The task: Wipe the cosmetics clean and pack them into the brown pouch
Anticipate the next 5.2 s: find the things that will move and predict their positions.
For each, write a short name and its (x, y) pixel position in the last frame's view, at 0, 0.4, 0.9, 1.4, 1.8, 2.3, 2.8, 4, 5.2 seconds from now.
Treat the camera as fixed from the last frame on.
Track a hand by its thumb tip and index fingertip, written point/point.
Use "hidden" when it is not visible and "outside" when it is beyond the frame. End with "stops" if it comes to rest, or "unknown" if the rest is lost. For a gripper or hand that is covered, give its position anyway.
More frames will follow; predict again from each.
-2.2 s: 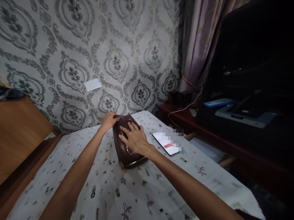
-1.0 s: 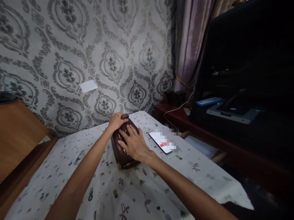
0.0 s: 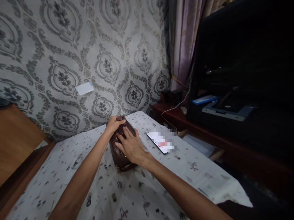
left hand: (125, 121)/(123, 123) (121, 122)/(120, 122) (111, 124)/(111, 125) (114, 125)/(111, 129) (116, 126)/(115, 126) (124, 122)/(123, 124) (124, 123)/(122, 126) (114, 127)/(114, 129) (125, 124)/(126, 125)
right hand: (116, 142)/(117, 134) (116, 142)/(116, 132) (117, 142)/(114, 136) (117, 143)/(115, 134) (117, 144)/(115, 135) (119, 148)/(119, 137) (118, 148)/(119, 138) (119, 148)/(116, 140) (123, 153)/(123, 141)

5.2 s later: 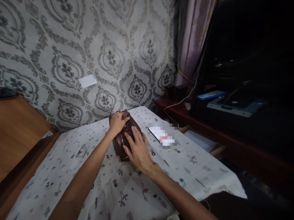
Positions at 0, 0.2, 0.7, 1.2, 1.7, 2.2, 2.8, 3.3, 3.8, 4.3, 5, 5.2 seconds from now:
left hand: (128, 117)/(128, 118) (128, 117)/(127, 119) (129, 120)/(128, 122) (119, 122)/(119, 121) (117, 123)/(115, 126) (118, 127)/(116, 130) (131, 120)/(130, 120) (131, 121)/(131, 122) (132, 124)/(131, 126) (120, 125)/(118, 127) (120, 126)/(119, 130) (121, 129)/(120, 133)
right hand: (125, 144)/(125, 133) (124, 144)/(124, 133) (124, 144)/(124, 133) (125, 144)/(124, 132) (122, 144)/(119, 134) (122, 145)/(119, 134) (128, 145)/(128, 133) (126, 144)/(127, 132) (126, 144)/(127, 131) (122, 148)/(119, 136) stops

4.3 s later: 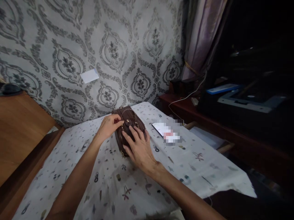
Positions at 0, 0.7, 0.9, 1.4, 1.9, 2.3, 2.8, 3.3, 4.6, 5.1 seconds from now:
left hand: (123, 121)/(121, 124) (123, 122)/(122, 126) (124, 126)/(123, 129) (133, 120)/(133, 116) (134, 119)/(133, 121) (135, 120)/(133, 122) (137, 125)/(136, 127) (123, 125)/(125, 125) (132, 131)/(134, 126) (138, 124)/(137, 127)
right hand: (125, 144)/(123, 132) (125, 143)/(122, 133) (125, 143)/(122, 133) (134, 142)/(133, 131) (134, 136)/(136, 124) (134, 136)/(136, 124) (138, 140)/(136, 130) (132, 145)/(129, 135) (139, 144)/(139, 131) (139, 143)/(140, 131)

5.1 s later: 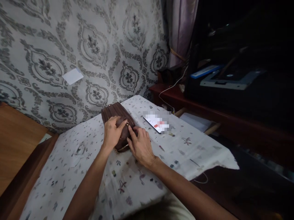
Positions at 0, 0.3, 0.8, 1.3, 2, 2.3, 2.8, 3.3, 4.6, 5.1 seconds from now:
left hand: (125, 119)/(125, 122) (126, 121)/(126, 122) (126, 121)/(124, 127) (127, 122)/(125, 127) (129, 127)/(130, 129) (114, 125)/(116, 123) (112, 128)/(114, 127) (109, 129)/(112, 128) (111, 136)/(115, 135) (114, 141)/(120, 138)
right hand: (129, 137)/(128, 126) (129, 138)/(128, 126) (129, 138)/(128, 133) (129, 136)/(126, 134) (129, 137)/(128, 134) (127, 138)/(128, 138) (124, 137)/(127, 137) (120, 139)/(125, 137) (123, 138)/(126, 140) (126, 135)/(129, 142)

